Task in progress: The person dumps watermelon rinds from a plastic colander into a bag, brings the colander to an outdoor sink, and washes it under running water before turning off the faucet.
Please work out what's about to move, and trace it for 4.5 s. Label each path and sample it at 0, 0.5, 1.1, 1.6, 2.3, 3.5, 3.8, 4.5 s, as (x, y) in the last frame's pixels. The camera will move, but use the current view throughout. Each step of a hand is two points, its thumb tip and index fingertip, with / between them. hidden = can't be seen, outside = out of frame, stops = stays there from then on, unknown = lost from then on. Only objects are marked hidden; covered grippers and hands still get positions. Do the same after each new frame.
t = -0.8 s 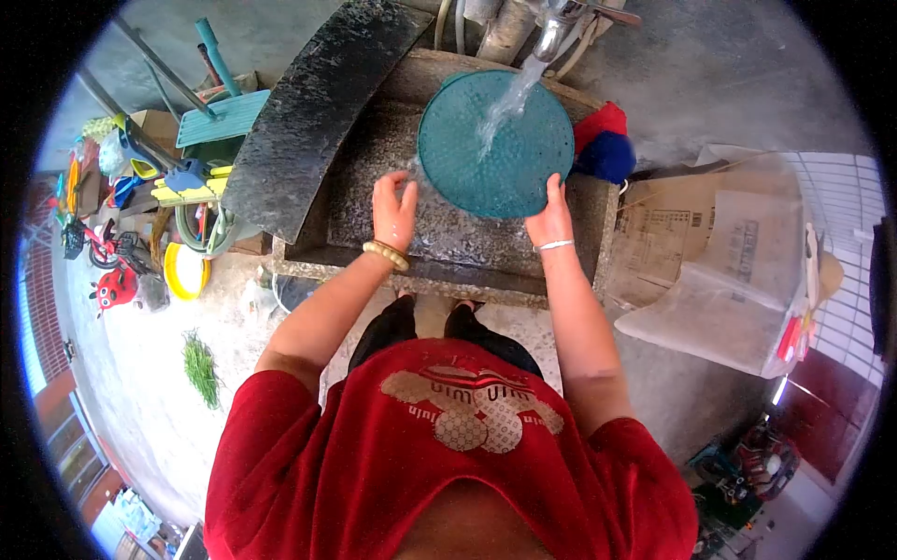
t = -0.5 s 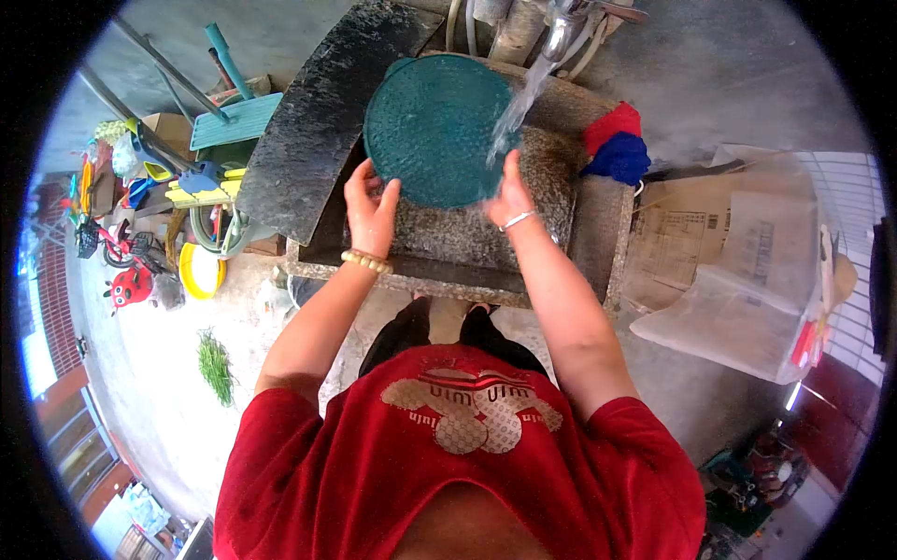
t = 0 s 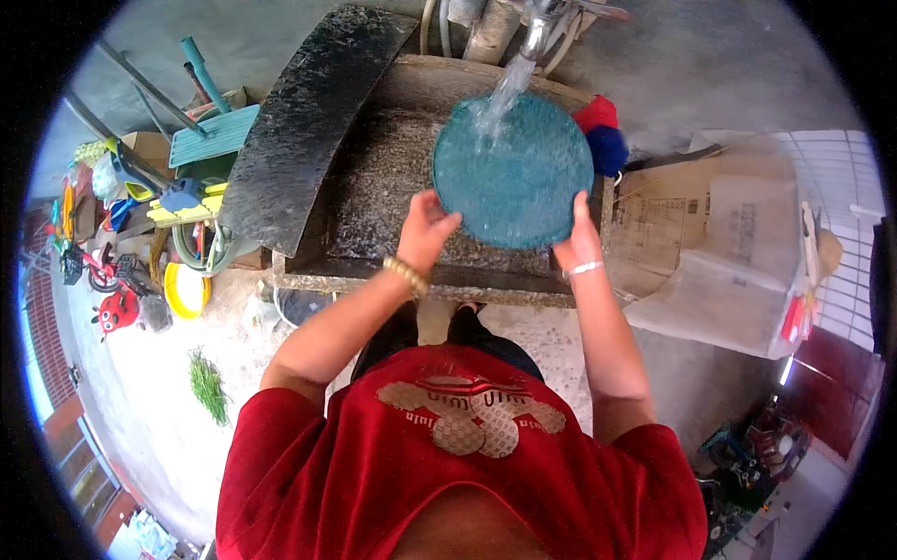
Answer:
teal plastic colander: (512, 171) (479, 201) (488, 203) (433, 190) (505, 203) (405, 160) (473, 189) (484, 196)
left hand: (454, 215)/(433, 194) (374, 174)/(407, 205) (427, 211)/(434, 216) (418, 205)/(363, 177) (442, 211)/(453, 219) (374, 127)/(351, 121) (402, 177)/(418, 184) (422, 185)/(433, 189)
right hand: (582, 191)/(561, 185) (504, 239)/(502, 194) (537, 264)/(556, 220) (500, 190)/(487, 194) (555, 187)/(577, 178) (481, 175)/(450, 179) (541, 206)/(540, 195) (558, 200)/(551, 200)

